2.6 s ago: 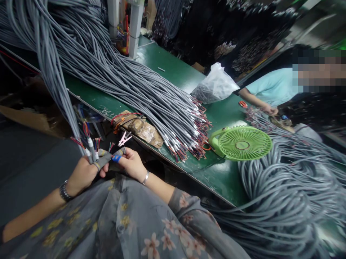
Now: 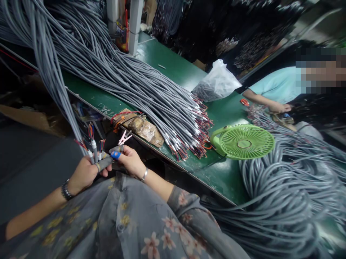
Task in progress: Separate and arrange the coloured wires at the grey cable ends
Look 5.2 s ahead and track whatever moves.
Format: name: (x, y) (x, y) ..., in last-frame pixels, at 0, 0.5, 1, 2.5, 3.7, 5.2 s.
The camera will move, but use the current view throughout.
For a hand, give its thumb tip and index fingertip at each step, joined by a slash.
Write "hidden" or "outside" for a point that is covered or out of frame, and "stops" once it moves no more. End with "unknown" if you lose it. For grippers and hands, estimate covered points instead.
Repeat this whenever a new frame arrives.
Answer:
left hand: (114, 160)/(109, 168) (114, 159)/(108, 167) (111, 156)/(107, 162) (110, 158)/(106, 165) (121, 153)/(113, 159) (116, 154)/(110, 160)
right hand: (106, 153)/(113, 154) (118, 146)/(119, 152) (108, 156)/(115, 157) (102, 152)/(112, 153) (128, 131)/(120, 142) (129, 131)/(124, 141)

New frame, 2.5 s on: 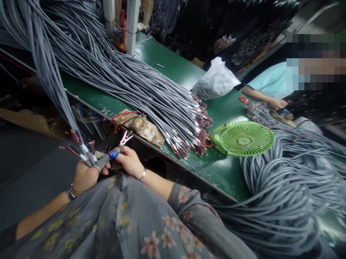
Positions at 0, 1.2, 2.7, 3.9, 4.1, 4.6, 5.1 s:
left hand: (111, 159)/(108, 166) (123, 154)/(114, 160) (117, 155)/(111, 161) (119, 152)/(114, 158) (120, 153)/(114, 159) (116, 156)/(111, 162) (118, 151)/(113, 156)
right hand: (104, 153)/(113, 154) (128, 131)/(121, 143) (129, 131)/(125, 141) (128, 131)/(125, 142) (128, 129)/(121, 140) (129, 129)/(122, 139) (126, 131)/(122, 138)

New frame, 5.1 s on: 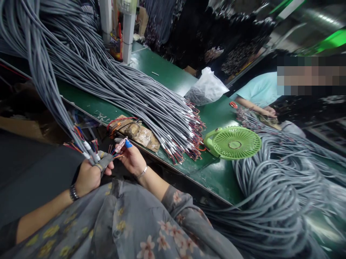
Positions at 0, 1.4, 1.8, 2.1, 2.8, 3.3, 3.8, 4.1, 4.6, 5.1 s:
left hand: (114, 157)/(109, 162) (111, 159)/(107, 163) (111, 157)/(107, 161) (112, 158)/(108, 163) (116, 173)/(109, 176) (114, 165)/(109, 171) (109, 164)/(104, 168) (113, 165)/(107, 170) (110, 164)/(104, 168) (118, 158)/(114, 160)
right hand: (122, 137)/(118, 144) (121, 137)/(118, 146) (122, 135)/(119, 145) (124, 134)/(118, 143) (103, 164)/(112, 163) (107, 162)/(114, 161) (102, 159)/(112, 161) (100, 160)/(110, 159) (111, 150)/(114, 157) (126, 134)/(115, 144)

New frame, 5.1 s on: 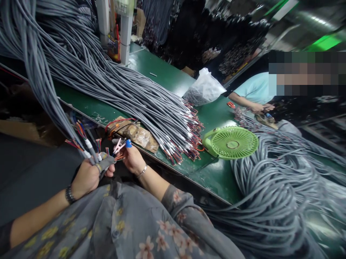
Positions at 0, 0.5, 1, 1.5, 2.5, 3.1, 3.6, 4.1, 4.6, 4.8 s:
left hand: (117, 160)/(112, 162) (117, 161)/(111, 166) (113, 162)/(107, 165) (114, 161)/(107, 166) (113, 160)/(107, 164) (110, 163)/(103, 164) (111, 159)/(106, 161) (113, 159)/(107, 163) (118, 172)/(111, 174) (116, 172)/(109, 174)
right hand: (124, 135)/(113, 146) (124, 132)/(115, 143) (120, 138)/(117, 148) (122, 135)/(117, 145) (119, 134)/(114, 144) (122, 136)/(117, 145) (121, 136)/(115, 146) (123, 134)/(113, 145) (106, 167)/(112, 162) (111, 165)/(113, 162)

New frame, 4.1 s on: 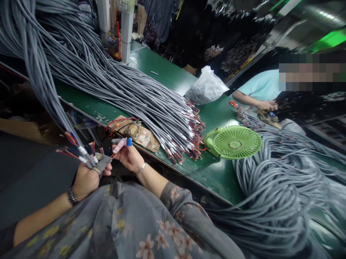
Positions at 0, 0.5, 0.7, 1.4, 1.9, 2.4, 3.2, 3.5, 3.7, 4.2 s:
left hand: (114, 159)/(108, 163) (119, 172)/(111, 174) (117, 171)/(110, 173) (113, 165)/(106, 169) (112, 165)/(107, 169) (109, 163)/(105, 167) (116, 161)/(110, 164) (117, 160)/(112, 163) (117, 161)/(111, 164) (115, 164)/(108, 169)
right hand: (124, 133)/(114, 144) (106, 166)/(113, 161) (112, 164)/(114, 161) (104, 160)/(113, 161) (105, 158)/(111, 159) (109, 158)/(113, 161) (126, 133)/(118, 147) (121, 135)/(118, 146) (121, 134)/(117, 145) (120, 138)/(119, 148)

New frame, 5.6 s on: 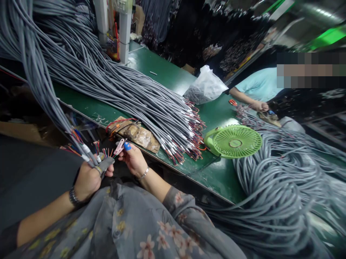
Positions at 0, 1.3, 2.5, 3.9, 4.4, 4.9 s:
left hand: (116, 160)/(110, 163) (114, 159)/(108, 161) (110, 159)/(104, 160) (111, 166)/(102, 170) (112, 167)/(104, 171) unknown
right hand: (122, 140)/(121, 148) (120, 138)/(118, 148) (122, 139)/(118, 148) (105, 162)/(114, 163) (112, 160)/(118, 160) (106, 166)/(112, 165)

